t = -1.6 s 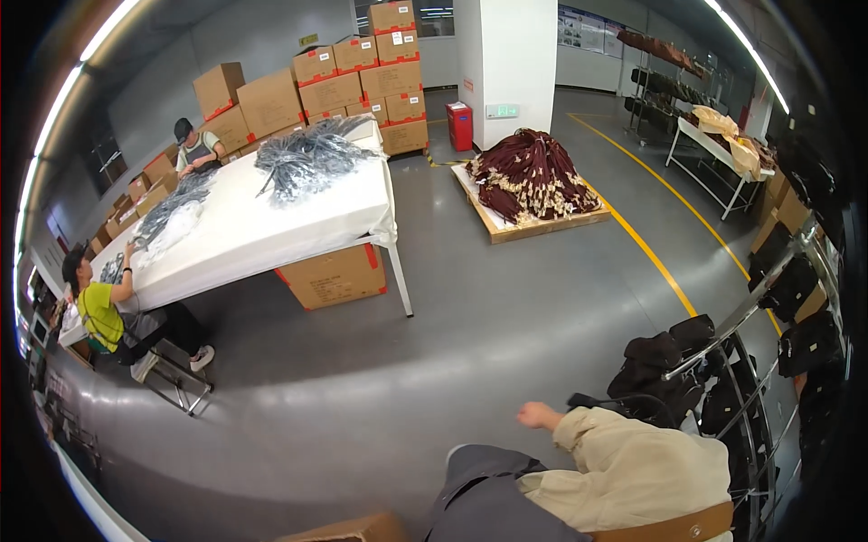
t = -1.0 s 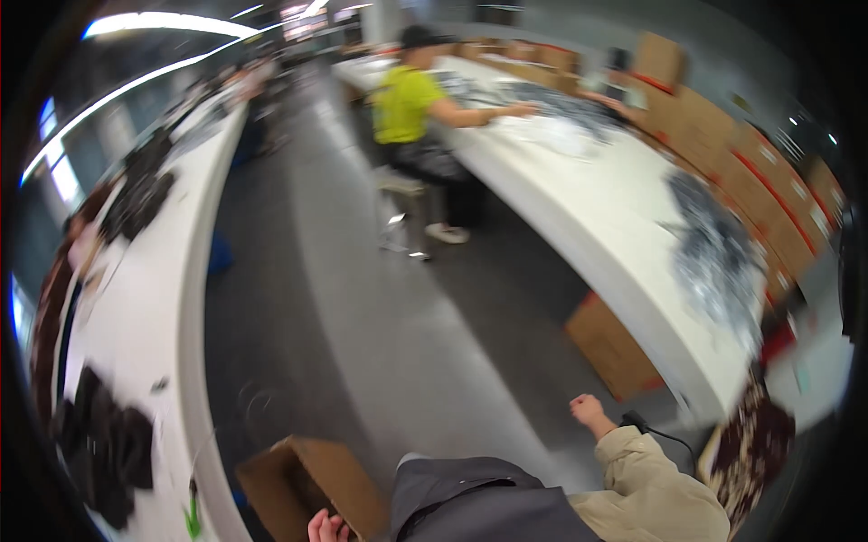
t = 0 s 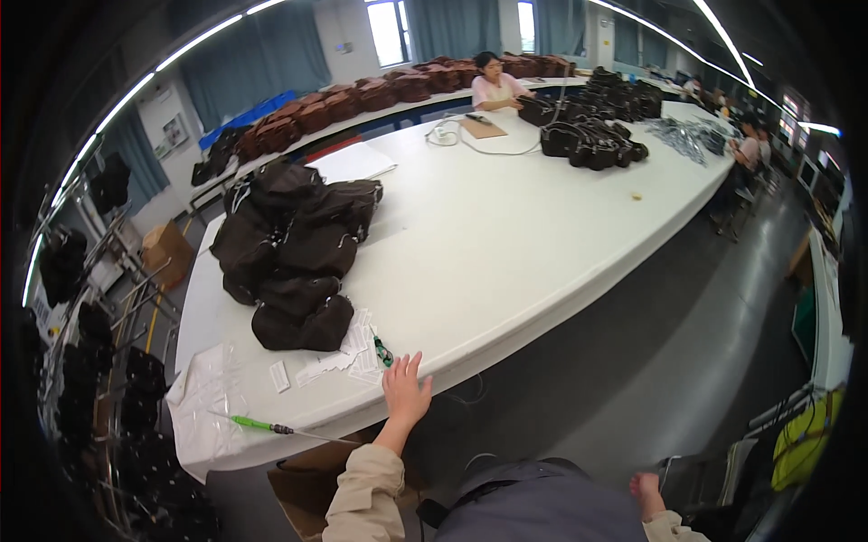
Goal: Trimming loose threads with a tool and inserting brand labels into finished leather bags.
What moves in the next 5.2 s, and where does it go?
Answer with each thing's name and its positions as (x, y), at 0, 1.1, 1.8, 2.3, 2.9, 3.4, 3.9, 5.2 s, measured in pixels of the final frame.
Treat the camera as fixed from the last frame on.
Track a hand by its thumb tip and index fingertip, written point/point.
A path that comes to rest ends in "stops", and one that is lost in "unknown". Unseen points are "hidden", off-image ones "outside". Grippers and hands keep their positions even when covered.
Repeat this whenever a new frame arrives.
dark leather bag with gold plate: (298, 294) (298, 294) (298, 294) (298, 294) (298, 294) (393, 296) (581, 73) hidden
dark leather bag with logo: (301, 328) (301, 328) (301, 328) (301, 328) (383, 371) (390, 345) (394, 325) (436, 267)
tied bundle of dark leather bags: (325, 230) (325, 230) (367, 173) (447, 135) (459, 207) stops
green thread snips: (382, 351) (292, 348) hidden hidden (289, 370) stops
left hand: (484, 371)/(478, 348) (318, 327)/(310, 323) (341, 174)/(335, 181) (457, 81)/(443, 79) (383, 404)/(387, 415) (384, 371)/(382, 375) (382, 359)/(362, 346) (555, 524)/(559, 521)
right hand: (700, 345)/(696, 348) (568, 276)/(570, 275) (557, 281)/(558, 278) (553, 283)/(552, 282) (541, 294)/(541, 295) (441, 313)/(435, 298) (618, 83)/(618, 75) (547, 422)/(547, 421)

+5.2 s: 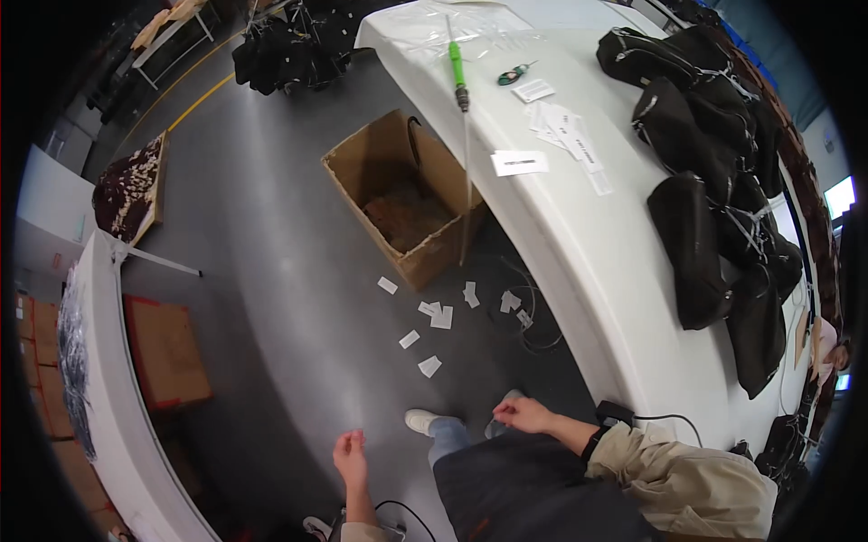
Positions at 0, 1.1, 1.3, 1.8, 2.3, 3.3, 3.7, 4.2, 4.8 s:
bunch of white brand labels: (437, 314) (433, 313) (436, 316) (436, 330) (438, 325) (434, 322) (434, 317) (429, 329) (429, 330)
left hand: (355, 431)/(361, 433) (421, 350)/(408, 336) (422, 352)/(412, 343) (437, 322)/(442, 323) (433, 320)/(445, 324) (437, 331)/(433, 322) (435, 320)/(434, 321) (433, 333)/(430, 324) (431, 324)/(432, 335)
right hand: (495, 416)/(497, 414) (443, 329)/(440, 305) (446, 325)/(445, 306) (441, 341)/(441, 341) (438, 321)/(439, 322) (469, 300)/(482, 292) (441, 322)/(440, 323) (520, 315)/(528, 303) (526, 320)/(528, 316)

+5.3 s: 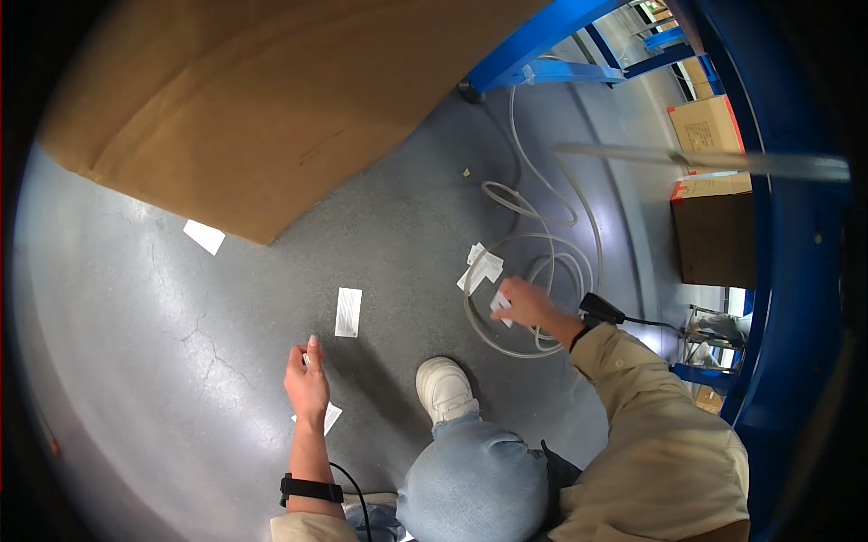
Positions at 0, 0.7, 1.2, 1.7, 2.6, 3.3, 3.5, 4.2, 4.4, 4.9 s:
bunch of white brand labels: (305, 358) (314, 347) (406, 340) (325, 315) (237, 519) outside outside (156, 539) outside (149, 533)
left hand: (314, 336)/(317, 356) (319, 325)/(329, 340) (394, 312)/(400, 306) (344, 324)/(322, 284) (219, 482)/(208, 453) (170, 501)/(154, 472) (164, 507)/(151, 477) (155, 515)/(146, 486) (160, 521)/(153, 497) (163, 517)/(159, 494)
right hand: (498, 315)/(506, 291) (481, 270)/(489, 265) (423, 329)/(411, 316) (471, 284)/(467, 272) (458, 293)/(458, 282) (349, 404)/(335, 389) (341, 410)/(326, 402) (219, 255)/(229, 229) (226, 245)/(239, 211) (227, 237)/(224, 214)

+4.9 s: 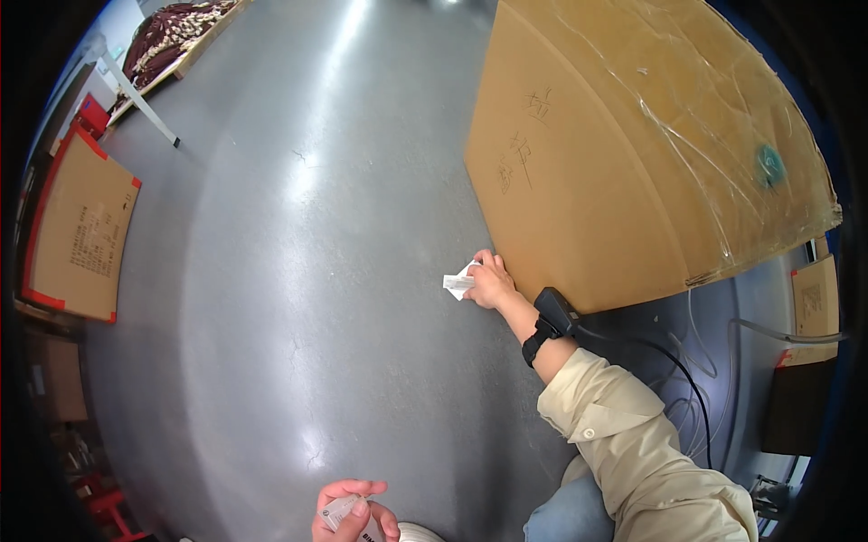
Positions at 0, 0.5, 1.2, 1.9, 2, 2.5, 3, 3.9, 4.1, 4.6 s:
bunch of white brand labels: (350, 518) (378, 488) hidden hidden hidden hidden hidden hidden hidden hidden
white brand label: (460, 280) (466, 323) hidden hidden hidden hidden hidden hidden hidden hidden
left hand: (364, 504)/(361, 481) (380, 447)/(379, 431) unknown
right hand: (466, 295)/(468, 274) (472, 346)/(480, 327) unknown

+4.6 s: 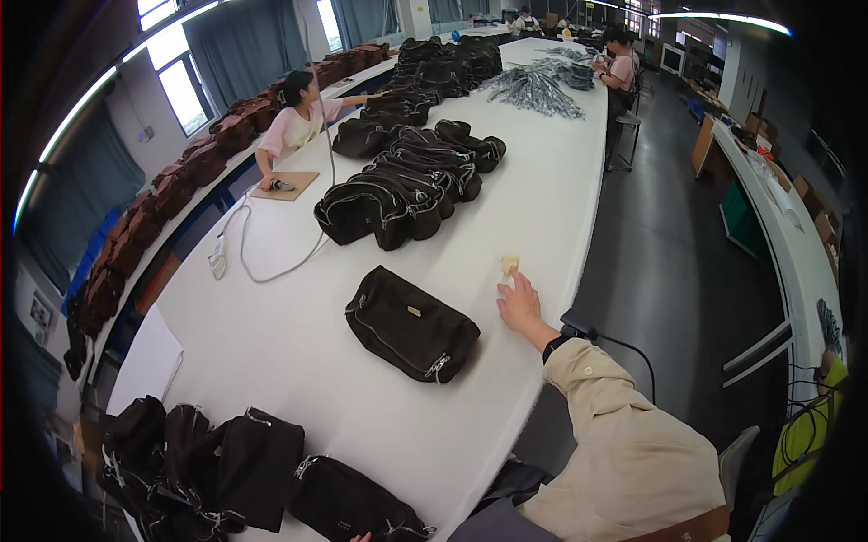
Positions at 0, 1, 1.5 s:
dark leather bag with logo: (355, 504) (355, 486) (388, 466)
left hand: outside/(368, 535) (406, 515)/(380, 502) outside
right hand: (502, 297)/(503, 284) (478, 365)/(478, 361) (419, 478)/(395, 469)

